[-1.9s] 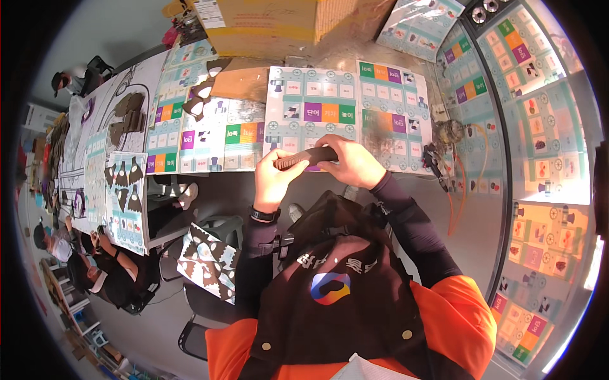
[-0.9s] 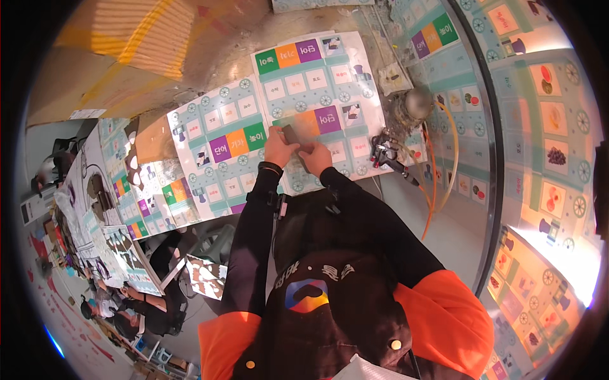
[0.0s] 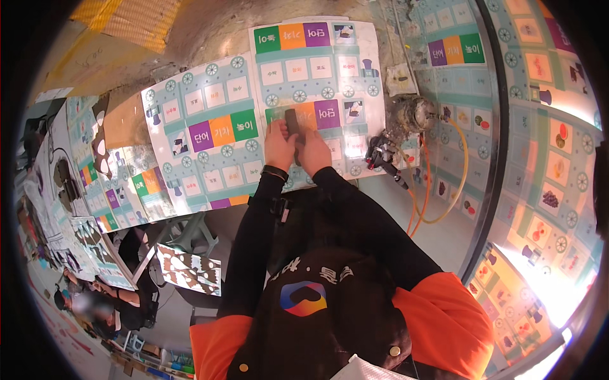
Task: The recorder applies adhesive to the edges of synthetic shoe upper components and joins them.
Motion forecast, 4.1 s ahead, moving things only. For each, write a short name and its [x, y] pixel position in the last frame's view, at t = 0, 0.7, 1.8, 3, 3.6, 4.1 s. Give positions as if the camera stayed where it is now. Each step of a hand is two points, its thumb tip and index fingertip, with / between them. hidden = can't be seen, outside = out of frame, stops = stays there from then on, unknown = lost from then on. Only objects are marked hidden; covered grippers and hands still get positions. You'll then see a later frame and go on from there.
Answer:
left hand: [295, 136]/[284, 122] [227, 169]/[220, 165] [232, 162]/[226, 161] [224, 167]/[219, 167] [296, 157]/[290, 140] [224, 172]/[218, 172]

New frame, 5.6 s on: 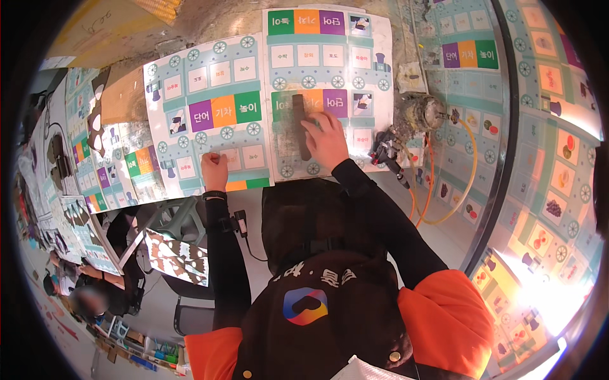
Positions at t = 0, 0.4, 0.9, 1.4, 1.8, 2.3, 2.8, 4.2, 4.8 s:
left hand: [223, 156]/[217, 158] [224, 155]/[217, 158] [223, 156]/[217, 158] [223, 155]/[217, 158] [223, 155]/[216, 158] [280, 139]/[277, 125] [292, 136]/[290, 117] [288, 126]/[288, 114] [308, 157]/[307, 139]
right hand: [310, 135]/[305, 124] [312, 127]/[307, 120] [312, 124]/[307, 118] [312, 127]/[308, 122] [312, 125]/[309, 119] [310, 133]/[311, 123] [307, 138]/[308, 122] [312, 123]/[310, 110] [385, 161]/[391, 140]

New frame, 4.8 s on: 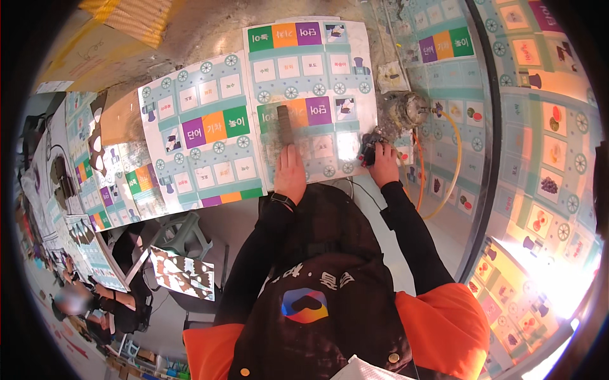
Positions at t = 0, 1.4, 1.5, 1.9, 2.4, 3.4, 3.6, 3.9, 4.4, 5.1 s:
adhesive spray gun: [373, 149] [309, 117] [309, 118] [310, 132] [314, 139] [363, 138] [370, 139] [374, 151] stops
left hand: [297, 166]/[295, 148] [304, 165]/[298, 147] [304, 165]/[298, 146] [304, 165]/[298, 146] [303, 166]/[297, 147] [281, 174]/[277, 155] [241, 198]/[234, 183] [214, 225]/[207, 215] [188, 231]/[183, 221] [182, 237]/[177, 228]
right hand: [374, 162]/[378, 142] [317, 129]/[313, 117] [316, 129]/[311, 118] [320, 144]/[312, 130] [323, 153]/[315, 137] [363, 150]/[365, 132] [367, 150]/[373, 136] [294, 145]/[301, 138] [293, 136]/[299, 131] [293, 135]/[302, 130]

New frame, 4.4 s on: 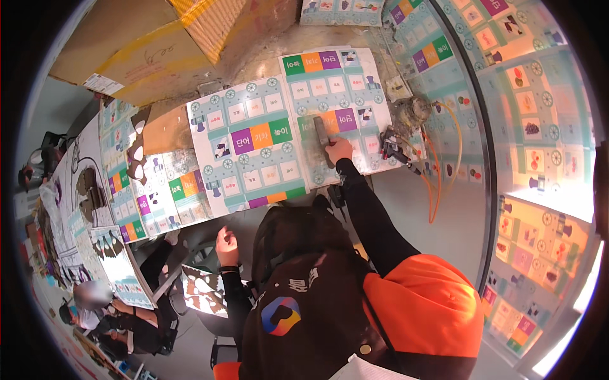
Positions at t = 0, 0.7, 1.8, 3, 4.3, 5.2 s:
narrow stack of brown strips: [324, 142] [326, 141] [314, 143] [130, 197] [86, 187] [71, 197]
left hand: [231, 235]/[225, 226] [223, 243]/[218, 234] [234, 227]/[228, 219] [132, 197]/[132, 195] [83, 187]/[86, 193] [91, 220]/[90, 220]
right hand: [325, 146]/[330, 143] [325, 146]/[331, 142] [313, 150]/[318, 146] [155, 192]/[154, 181] [181, 202]/[185, 198] [193, 186]/[195, 183]

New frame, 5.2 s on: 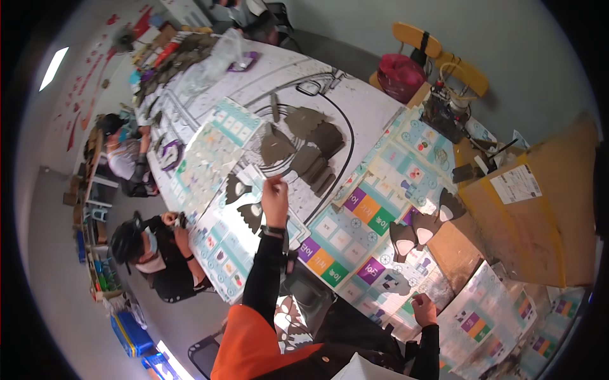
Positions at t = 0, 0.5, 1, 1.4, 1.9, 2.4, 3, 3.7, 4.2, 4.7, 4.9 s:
brown shoe upper with white patch: [424, 228] [424, 228] [424, 228] [424, 228] [424, 228] [424, 228] [424, 228] [416, 220] [403, 230] stops
left hand: [284, 183]/[280, 178] [334, 307]/[331, 301] [313, 327]/[313, 329] [316, 326]/[314, 326] [316, 351]/[314, 350] [310, 336]/[311, 337] [303, 369]/[303, 366] outside/[312, 379] [307, 376]/[307, 373] outside [307, 377]/[308, 376]
right hand: [414, 302]/[415, 299] [438, 307]/[438, 304] [435, 299]/[437, 295] [432, 297]/[433, 291] [433, 344]/[441, 330] outside [426, 246]/[424, 251] [406, 226]/[407, 230] [416, 228]/[428, 229] [447, 197]/[461, 207] [447, 201]/[451, 206]

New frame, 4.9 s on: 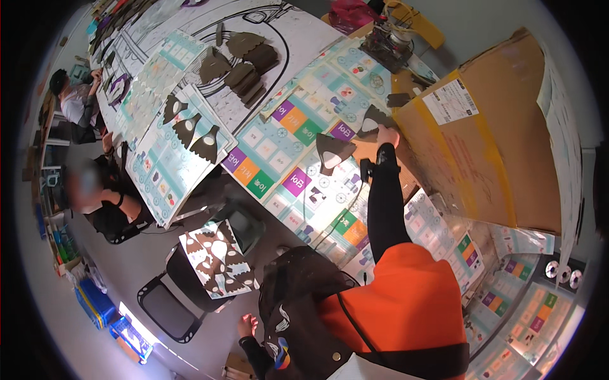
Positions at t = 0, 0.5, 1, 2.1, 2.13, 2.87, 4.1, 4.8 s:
brown shoe upper with white patch: [331, 156] [331, 156] [334, 158] [228, 273] [223, 281] [193, 371] [214, 356] [211, 370]
brown shoe upper with white patch: [334, 151] [334, 151] [341, 146] [257, 213] [252, 218] [203, 330] [219, 333] [223, 329]
brown shoe upper with white patch: [375, 123] [331, 154] [337, 150] [234, 255] [229, 262] outside [210, 368] [206, 378]
left hand: [248, 314]/[250, 313] [263, 314]/[264, 314] [260, 310]/[261, 310] outside outside [196, 327]/[193, 315] [216, 337]/[210, 330] [222, 333]/[218, 324]
right hand: [380, 129]/[385, 134] [345, 155]/[354, 156] [345, 150]/[351, 142] [261, 212]/[258, 199] [255, 217]/[252, 204] [201, 331]/[196, 322] [138, 332]/[140, 323] outside

